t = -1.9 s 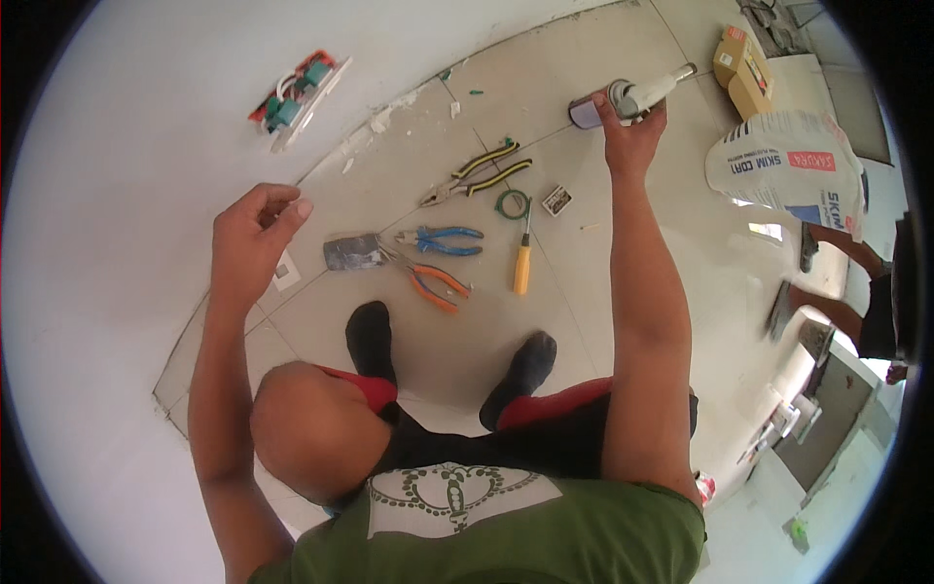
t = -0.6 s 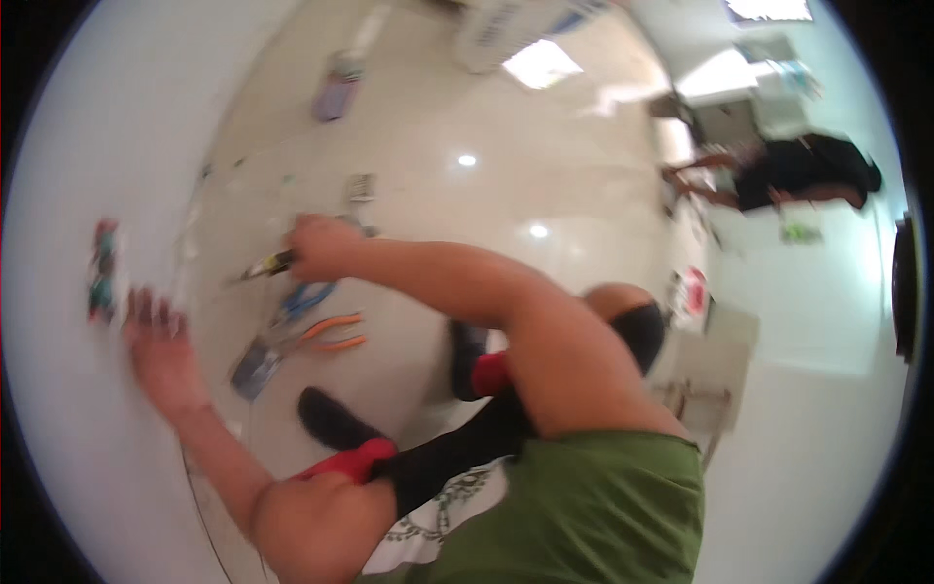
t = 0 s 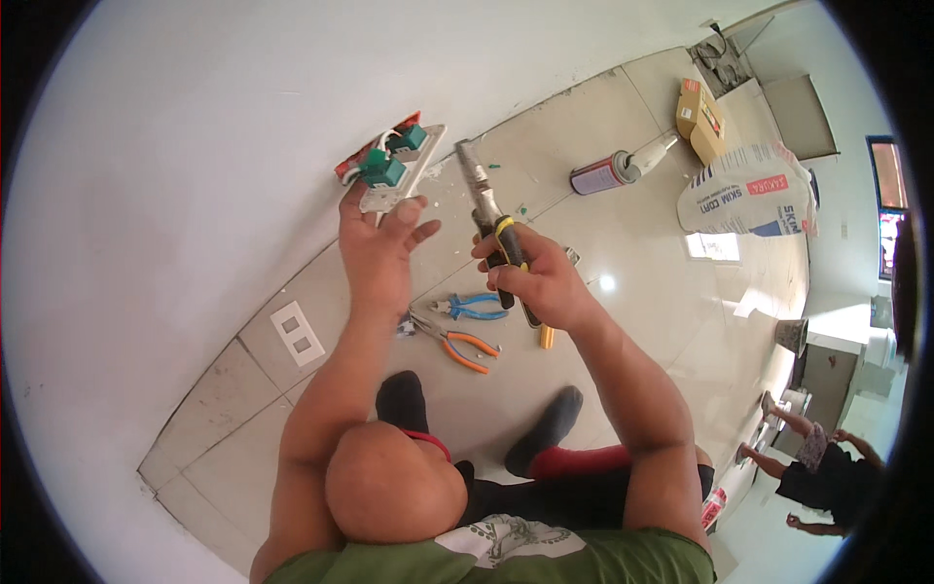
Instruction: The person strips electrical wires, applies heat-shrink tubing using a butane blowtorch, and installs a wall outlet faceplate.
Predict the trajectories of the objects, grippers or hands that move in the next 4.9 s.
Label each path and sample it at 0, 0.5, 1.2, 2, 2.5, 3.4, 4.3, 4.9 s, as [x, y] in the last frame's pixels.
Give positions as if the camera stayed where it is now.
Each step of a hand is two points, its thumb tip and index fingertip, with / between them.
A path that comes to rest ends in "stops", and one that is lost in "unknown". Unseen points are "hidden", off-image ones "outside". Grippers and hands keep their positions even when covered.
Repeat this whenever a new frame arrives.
yellow and black long-nose pliers: [496, 231] [500, 211] [493, 199] [480, 195] [464, 207] [439, 275] [465, 332] [465, 332]
white and green wired outlet: [400, 168] [398, 171] [384, 163] [388, 158] [397, 164] [322, 149] [381, 162] [390, 166]
left hand: [406, 199]/[382, 176] [406, 195]/[385, 176] [333, 171]/[371, 172] [349, 175]/[372, 170] [361, 182]/[378, 175] [299, 191]/[332, 159] [353, 192]/[365, 179] [372, 201]/[383, 186]
right hand: [495, 275]/[483, 253] [504, 264]/[485, 238] [476, 266]/[447, 247] [487, 262]/[464, 237] [474, 278]/[469, 261] [429, 315]/[438, 289] [421, 143]/[424, 152] [425, 140]/[436, 148]

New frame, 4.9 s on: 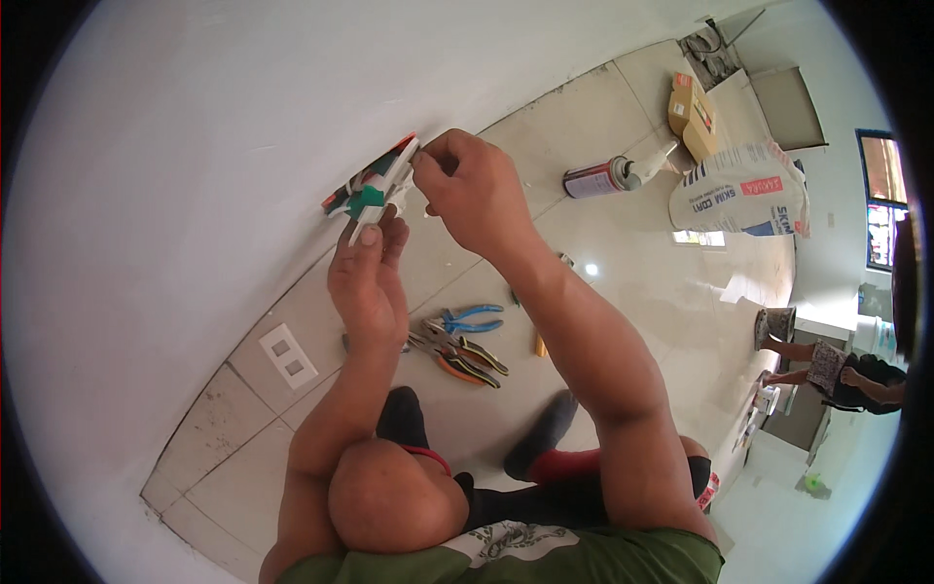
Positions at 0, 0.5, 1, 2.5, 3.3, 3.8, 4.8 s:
yellow-handled screwdriver: [540, 339] [540, 339] [550, 318] [480, 246] [469, 258] [466, 259] [480, 246]
left hand: [364, 232]/[374, 211] [350, 226]/[367, 209] [426, 229]/[457, 221] [434, 189]/[436, 173] [426, 183]/[431, 166] [428, 184]/[433, 165] [425, 168]/[440, 157]
right hand: [419, 161]/[431, 167] [431, 177]/[444, 176] [542, 331]/[560, 323] [483, 261]/[488, 253] [493, 253]/[478, 266] [485, 267]/[479, 274] [493, 260]/[502, 248]

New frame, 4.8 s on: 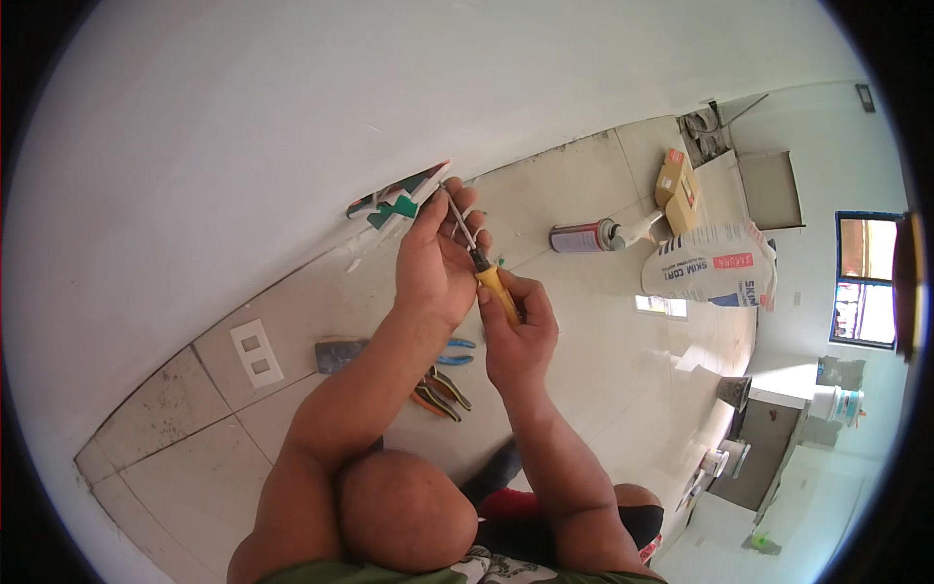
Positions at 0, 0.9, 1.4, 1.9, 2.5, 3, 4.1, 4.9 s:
white and green wired outlet: [406, 206] [406, 212] [406, 209] [401, 206] [400, 203] [386, 203] stops
yellow-handled screwdriver: [486, 273] [488, 278] [485, 276] [482, 276] [476, 275] [470, 275] [463, 285] [474, 276]
right hand: [484, 291]/[493, 283] [489, 295]/[494, 288] [496, 292]/[500, 281] [483, 297]/[500, 283] [482, 295]/[493, 288] [474, 296]/[489, 279] [617, 233]/[605, 240] [498, 283]/[478, 289]

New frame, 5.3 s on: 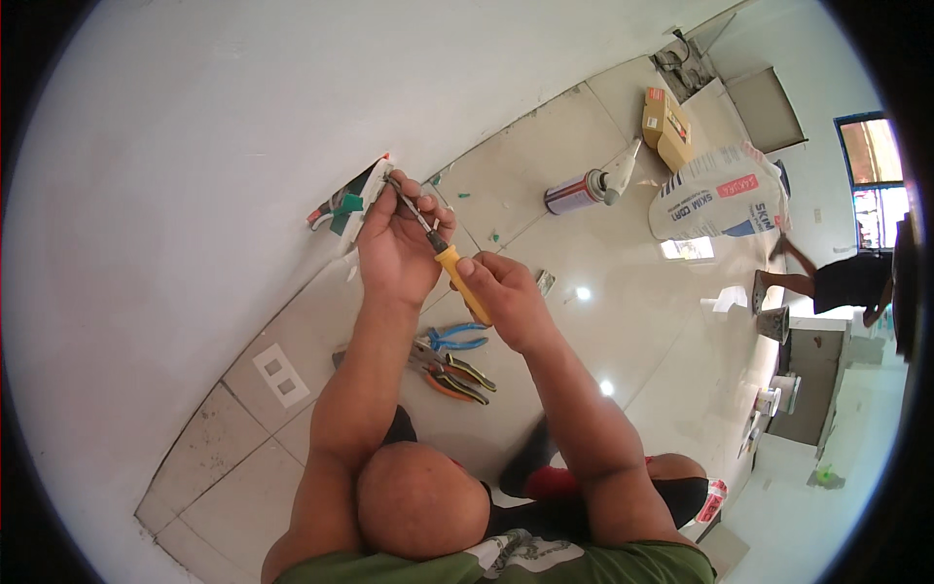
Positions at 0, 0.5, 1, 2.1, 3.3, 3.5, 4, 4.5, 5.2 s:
yellow-handled screwdriver: [447, 255] [445, 262] [442, 263] [445, 259] [439, 265] [448, 257] [450, 257] [448, 256] [462, 241]
left hand: [385, 189]/[397, 176] [388, 190]/[402, 172] [387, 190]/[402, 175] [394, 199]/[412, 184] [384, 197]/[397, 178] [389, 194]/[402, 177] [345, 220]/[371, 202] [341, 217]/[353, 201] [354, 227]/[358, 206]
right hand: [463, 260]/[458, 287] [455, 274]/[460, 295] [454, 273]/[452, 298] [474, 259]/[443, 293] [455, 276]/[447, 288] [454, 272]/[449, 281] [454, 273]/[458, 272] [461, 268]/[469, 259] [469, 251]/[479, 237]

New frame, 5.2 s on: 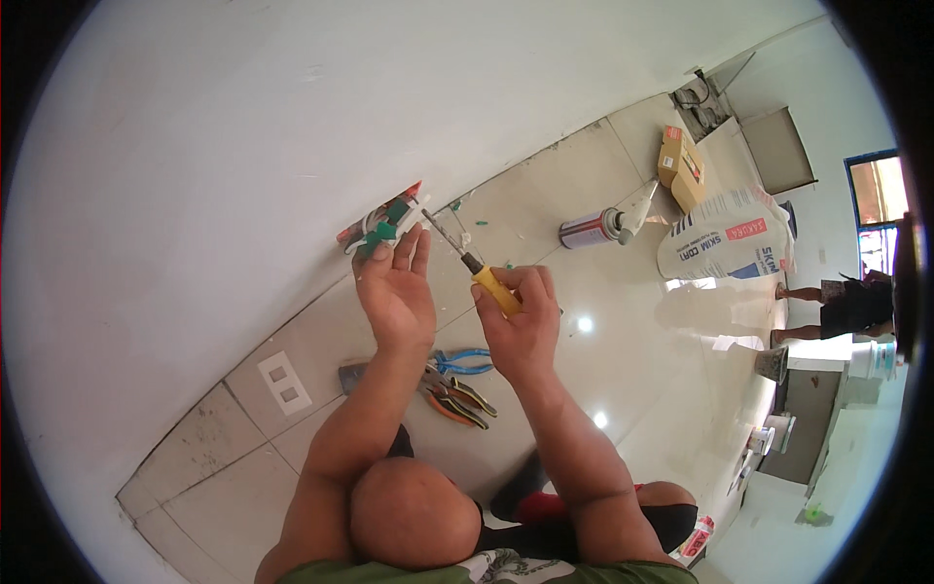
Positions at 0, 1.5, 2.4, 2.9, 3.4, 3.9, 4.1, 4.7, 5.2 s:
white and green wired outlet: [394, 225] [390, 227] [400, 234] [410, 239] [404, 228] [410, 227] [410, 230] [402, 231] [411, 227]
yellow-handled screwdriver: [482, 273] [473, 266] [478, 310] stops
left hand: [377, 249]/[382, 228] [475, 273]/[481, 278] [389, 280]/[375, 262] [360, 253]/[354, 246] [385, 254]/[380, 243] [408, 251]/[390, 233] [414, 255]/[390, 229] [401, 263]/[375, 240] [437, 290]/[392, 211]
right hand: [487, 283]/[497, 270] [479, 276]/[480, 293] [420, 273]/[432, 238] [411, 258]/[404, 241] [425, 234]/[425, 220] [422, 194]/[437, 192] [426, 196]/[437, 191] [427, 205]/[434, 192] [420, 235]/[427, 202]

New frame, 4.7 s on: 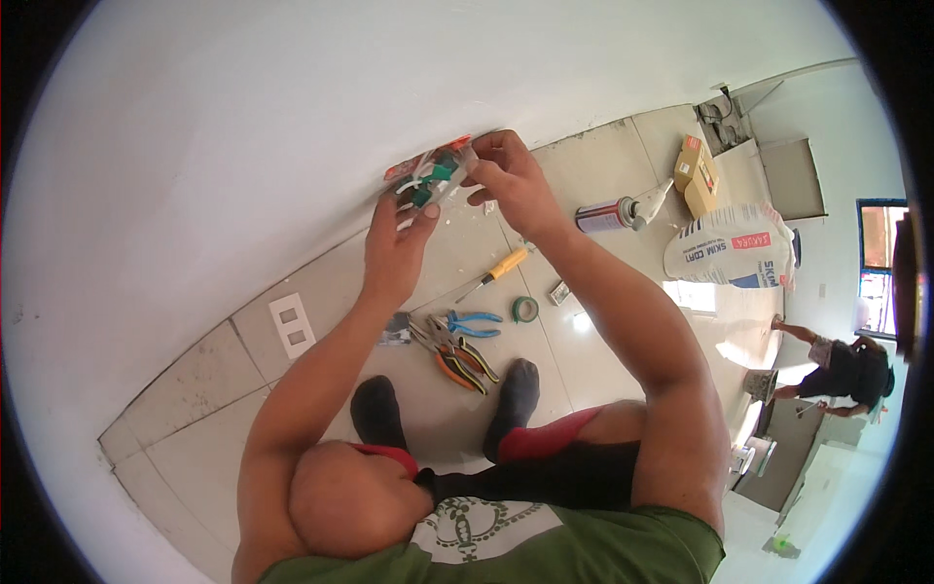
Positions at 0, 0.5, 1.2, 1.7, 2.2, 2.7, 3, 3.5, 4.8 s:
white and green wired outlet: [442, 181] [455, 175] [451, 173] [444, 166] [437, 162] stops
yellow-handled screwdriver: [493, 274] [493, 274] [493, 274] [493, 272] [499, 221] [489, 235] [489, 232] [485, 230] [492, 233]
left hand: [436, 211]/[412, 190] [472, 235]/[438, 160] [488, 204]/[424, 160] [472, 198]/[427, 155] [441, 170]/[437, 150] [432, 175]/[426, 153] stops
right hand: [469, 160]/[474, 153] [459, 186]/[468, 160] [512, 280]/[513, 260] [493, 277]/[495, 268] [488, 234]/[477, 245] [475, 246]/[463, 258] stops

